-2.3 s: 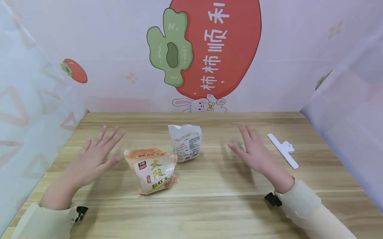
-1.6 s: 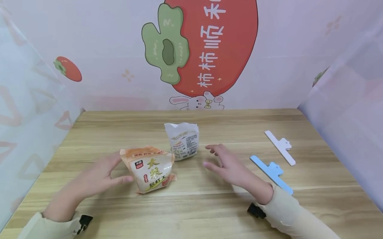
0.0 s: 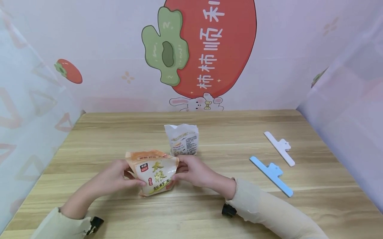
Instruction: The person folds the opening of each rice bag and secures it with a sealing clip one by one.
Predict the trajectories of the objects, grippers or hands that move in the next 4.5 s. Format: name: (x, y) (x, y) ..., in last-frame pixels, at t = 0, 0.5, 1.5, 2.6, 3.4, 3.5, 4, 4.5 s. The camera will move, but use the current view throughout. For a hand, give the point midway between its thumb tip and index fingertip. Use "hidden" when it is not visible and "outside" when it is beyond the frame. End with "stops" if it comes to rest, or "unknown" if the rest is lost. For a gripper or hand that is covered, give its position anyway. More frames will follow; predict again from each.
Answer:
orange and cream rice bag: (154, 173) (160, 174) (182, 173) (199, 174) stops
left hand: (145, 180) (152, 181) (175, 179) (188, 183) (199, 158) (200, 158) (200, 156) (201, 155)
right hand: (169, 172) (175, 173) (196, 176) (212, 178) (208, 159) (207, 159) (205, 156) (205, 157)

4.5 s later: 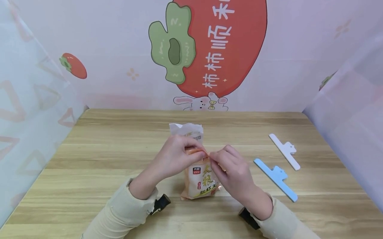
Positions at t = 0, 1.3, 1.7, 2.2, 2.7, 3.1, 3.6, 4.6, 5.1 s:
left hand: (206, 156) (207, 157) (208, 156) (206, 157) (207, 157) (209, 159) (211, 162) (212, 164) (209, 161)
right hand: (210, 158) (211, 161) (211, 160) (215, 162) (207, 162) (208, 162) (210, 166) (215, 170) (219, 173)

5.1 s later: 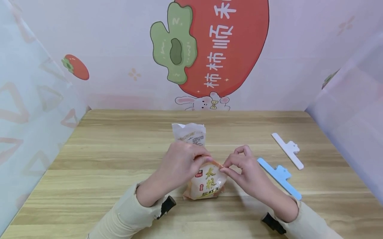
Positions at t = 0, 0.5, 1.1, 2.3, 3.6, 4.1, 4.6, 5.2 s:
blue sealing clip: (280, 177) (280, 177) (280, 177) (280, 177) (279, 177) (279, 177) (274, 173) (259, 170)
right hand: (222, 173) (225, 173) (227, 175) (252, 164) (279, 174) (278, 169) (271, 168) (259, 168)

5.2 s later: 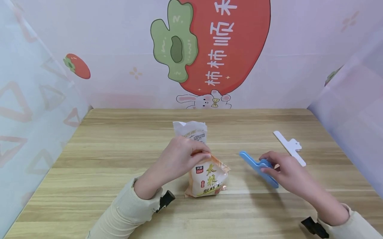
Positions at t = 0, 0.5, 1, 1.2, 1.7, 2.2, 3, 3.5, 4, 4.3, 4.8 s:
blue sealing clip: (260, 168) (248, 171) (244, 176) (242, 175) (238, 173) (235, 171) (230, 168) (228, 166) stops
right hand: (261, 166) (251, 171) (247, 176) (246, 177) (242, 175) (239, 173) (234, 169) (232, 167) stops

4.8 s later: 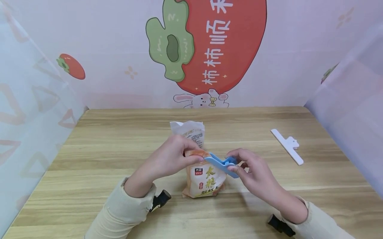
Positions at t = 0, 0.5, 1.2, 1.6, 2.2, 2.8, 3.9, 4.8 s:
blue sealing clip: (223, 165) (222, 164) (217, 161) (215, 161) (216, 161) (219, 162) stops
left hand: (205, 162) (202, 162) (201, 163) (201, 164) (201, 165) (206, 166) (193, 180) (197, 181)
right hand: (228, 164) (225, 163) (221, 159) (219, 159) (225, 174) (228, 174) (223, 180) (222, 178)

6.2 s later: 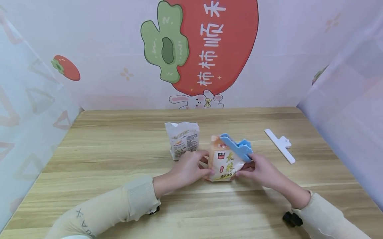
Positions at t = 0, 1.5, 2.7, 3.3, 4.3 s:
orange and cream rice bag: (226, 159) (239, 140) (239, 136) (236, 134) (236, 134)
blue sealing clip: (237, 147) (251, 130) (249, 126) stops
left hand: (214, 166) (226, 147) (225, 145) (217, 158) (165, 155)
right hand: (238, 168) (250, 148) (250, 144) (263, 139) (225, 146)

